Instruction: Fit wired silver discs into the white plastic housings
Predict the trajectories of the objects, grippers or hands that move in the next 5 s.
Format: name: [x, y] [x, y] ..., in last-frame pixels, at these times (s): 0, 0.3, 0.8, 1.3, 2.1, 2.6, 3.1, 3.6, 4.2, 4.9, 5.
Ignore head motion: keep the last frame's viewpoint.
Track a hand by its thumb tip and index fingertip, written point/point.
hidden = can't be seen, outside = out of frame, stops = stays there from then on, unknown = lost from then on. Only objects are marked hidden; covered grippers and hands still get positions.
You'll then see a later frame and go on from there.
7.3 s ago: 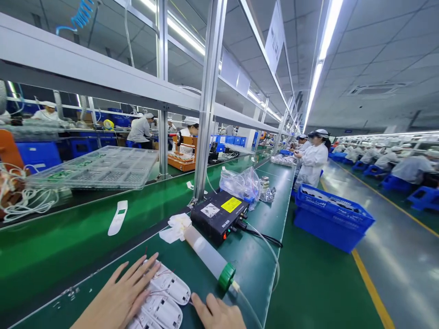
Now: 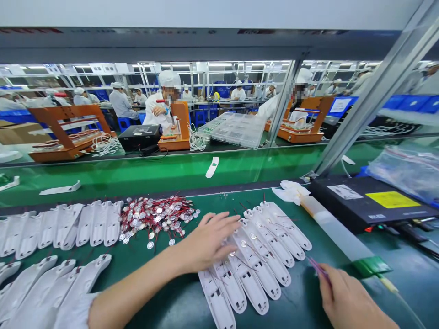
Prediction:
bunch of white housings with wired discs: [232, 279] [232, 279] [232, 266] [233, 260] [236, 256] [235, 250] [199, 181] [201, 165] [206, 158] [184, 174] [184, 174]
bunch of white housings with wired discs: [276, 238] [276, 238] [275, 238] [274, 236] [273, 238] [273, 235] [258, 215] [236, 167] stops
left hand: [234, 252]/[243, 229] [209, 246]/[236, 241] [213, 255]/[229, 249] [204, 266]/[217, 256] [208, 273]/[221, 256] [209, 274]/[222, 253] [186, 191]/[193, 182] [194, 173]/[196, 167] [197, 168]/[202, 163] outside/[26, 260] outside

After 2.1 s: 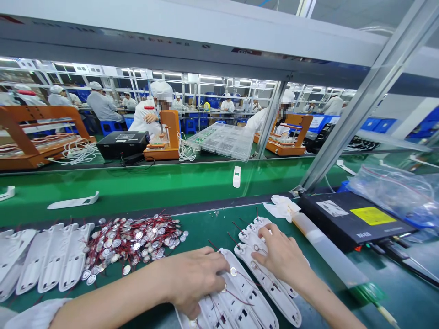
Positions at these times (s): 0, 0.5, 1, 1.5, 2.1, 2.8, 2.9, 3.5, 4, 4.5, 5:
bunch of white housings with wired discs: [230, 297] [229, 288] [188, 200] [190, 179] [197, 173] [170, 199] stops
bunch of white housings with wired discs: [269, 265] [268, 261] [252, 239] [227, 181] stops
left hand: [196, 320]/[212, 295] [197, 321]/[212, 289] [172, 210]/[180, 199] [182, 187]/[184, 179] [186, 182]/[191, 176] outside outside outside outside outside outside
right hand: [258, 251]/[261, 240] [258, 249]/[259, 239] [247, 232]/[249, 224] [220, 180]/[222, 176] [219, 198]/[218, 187] [194, 224]/[194, 218] [176, 236]/[173, 234] outside outside outside outside

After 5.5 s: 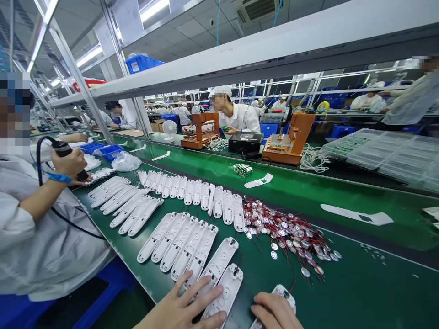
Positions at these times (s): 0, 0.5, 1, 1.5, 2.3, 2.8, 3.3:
row of empty white housings: [202, 260] [208, 259] [204, 263] outside outside outside outside
group of empty white housings: [136, 213] [136, 213] [136, 213] [136, 213] [136, 213] [136, 213] [185, 247]
left hand: [209, 328]/[224, 313] outside/[231, 290] [178, 247]/[185, 227] [247, 327]/[255, 291] outside outside/[317, 288] [189, 242]/[187, 221]

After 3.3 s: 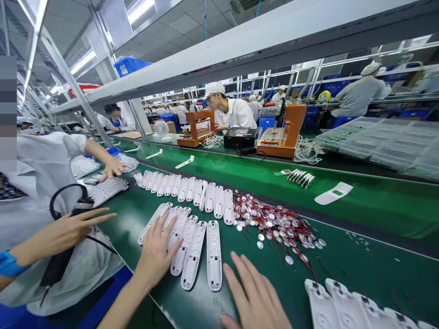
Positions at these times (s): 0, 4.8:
group of empty white housings: [184, 242] [330, 293]
left hand: [179, 236]/[178, 217] outside
right hand: [217, 313]/[221, 266] outside

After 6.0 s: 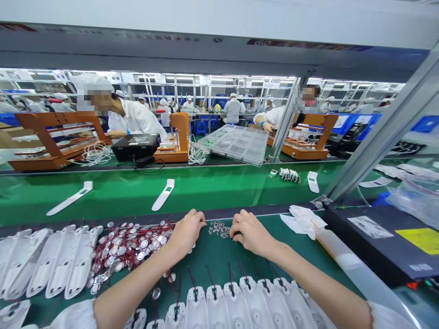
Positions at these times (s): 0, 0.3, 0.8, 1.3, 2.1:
small metal spring contact: hidden [207, 230] [230, 258] outside outside
small metal spring contact: hidden [232, 237] [258, 263] outside outside
left hand: [202, 220]/[204, 225] [211, 226]/[211, 230] [237, 260]/[233, 261] outside outside
right hand: [235, 236]/[234, 240] [235, 237]/[236, 240] [258, 260]/[253, 261] outside outside

